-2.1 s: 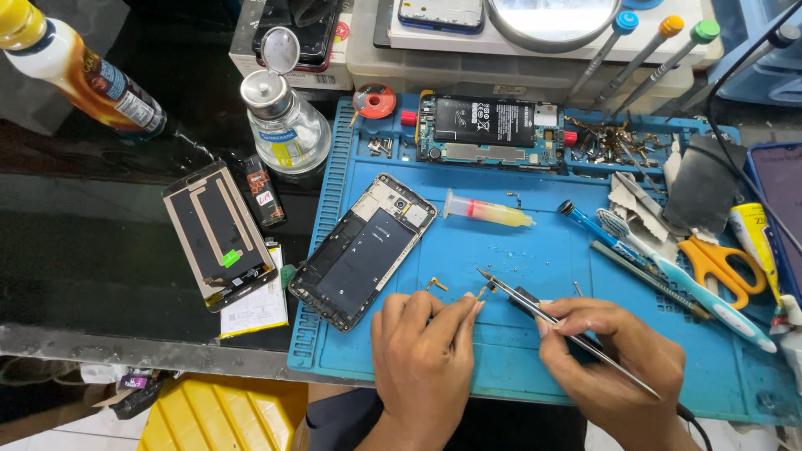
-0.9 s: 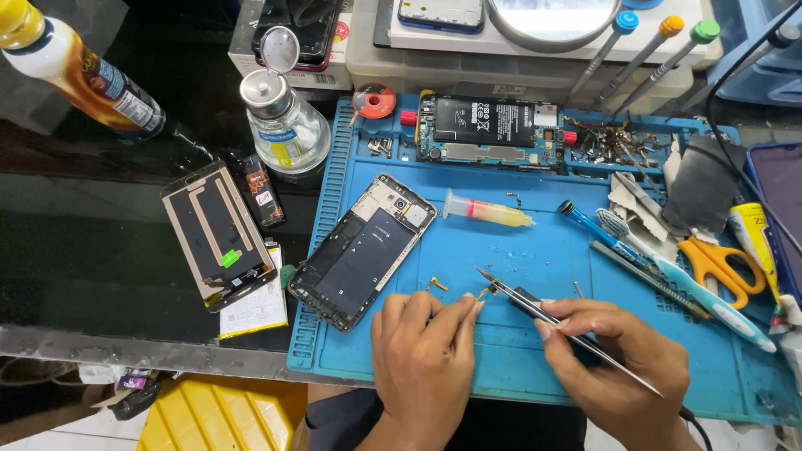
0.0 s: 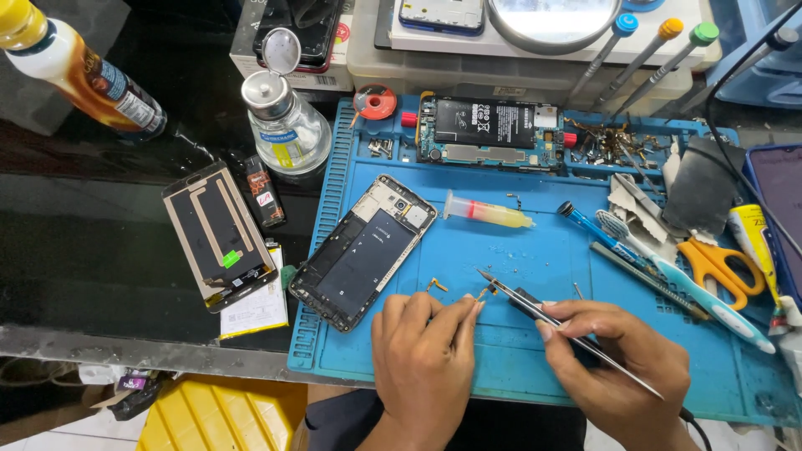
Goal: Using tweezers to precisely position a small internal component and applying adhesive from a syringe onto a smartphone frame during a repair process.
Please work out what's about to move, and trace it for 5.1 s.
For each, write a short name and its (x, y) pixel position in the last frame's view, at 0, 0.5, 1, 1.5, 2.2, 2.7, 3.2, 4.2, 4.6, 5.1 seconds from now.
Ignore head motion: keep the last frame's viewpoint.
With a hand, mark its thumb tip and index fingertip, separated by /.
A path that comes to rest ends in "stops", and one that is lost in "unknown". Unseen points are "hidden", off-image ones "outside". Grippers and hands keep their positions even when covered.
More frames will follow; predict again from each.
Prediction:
metal tweezers: (578, 338) (575, 341) (576, 341) (594, 317) (582, 309) (588, 309) (594, 297) (586, 296) (591, 293) (603, 281)
right hand: (542, 326)/(563, 332) (541, 327)/(561, 335) (542, 325)/(563, 332) (558, 305)/(578, 306) (552, 300)/(568, 299) (555, 296)/(575, 300) (561, 288)/(581, 286) (553, 291)/(572, 290) (561, 284)/(576, 285) (579, 270)/(595, 273)

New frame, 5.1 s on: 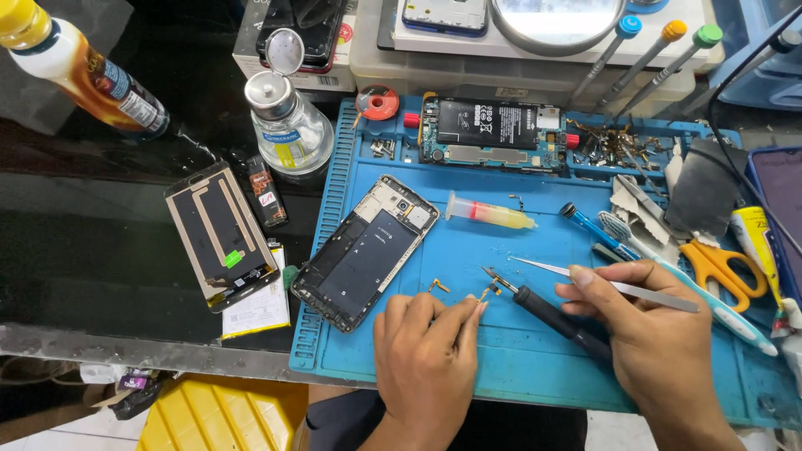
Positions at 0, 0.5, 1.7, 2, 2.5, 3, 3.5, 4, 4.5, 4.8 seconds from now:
right hand: (581, 272)/(596, 275) (568, 282)/(584, 284) (563, 277)/(579, 277) (568, 276)/(585, 273) (565, 282)/(584, 274) (567, 277)/(583, 275) (570, 274)/(581, 273) (567, 275)/(582, 273) (569, 273)/(582, 270) (580, 270)/(591, 267)

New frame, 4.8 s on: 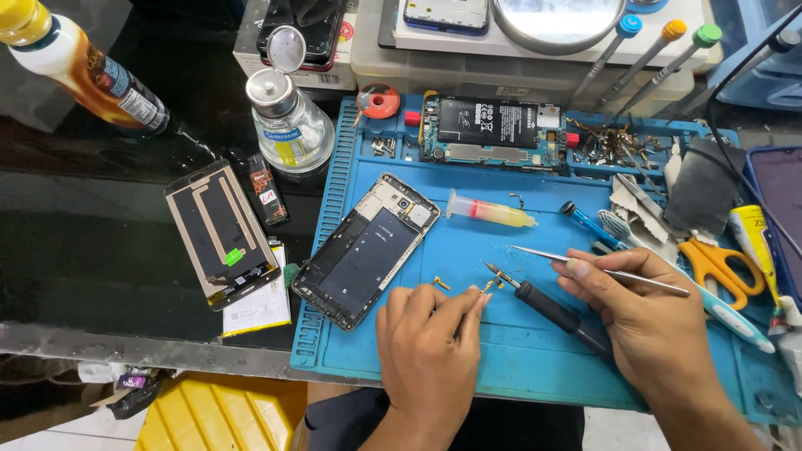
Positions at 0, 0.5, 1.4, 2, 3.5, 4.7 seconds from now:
metal tweezers: (600, 271) (624, 270) (600, 299) (597, 304) (587, 298) (627, 303)
right hand: (580, 267)/(591, 264) (612, 259)/(601, 261) (602, 314)/(584, 280) (598, 318)/(580, 291) (591, 313)/(572, 287) (638, 295)/(678, 278)

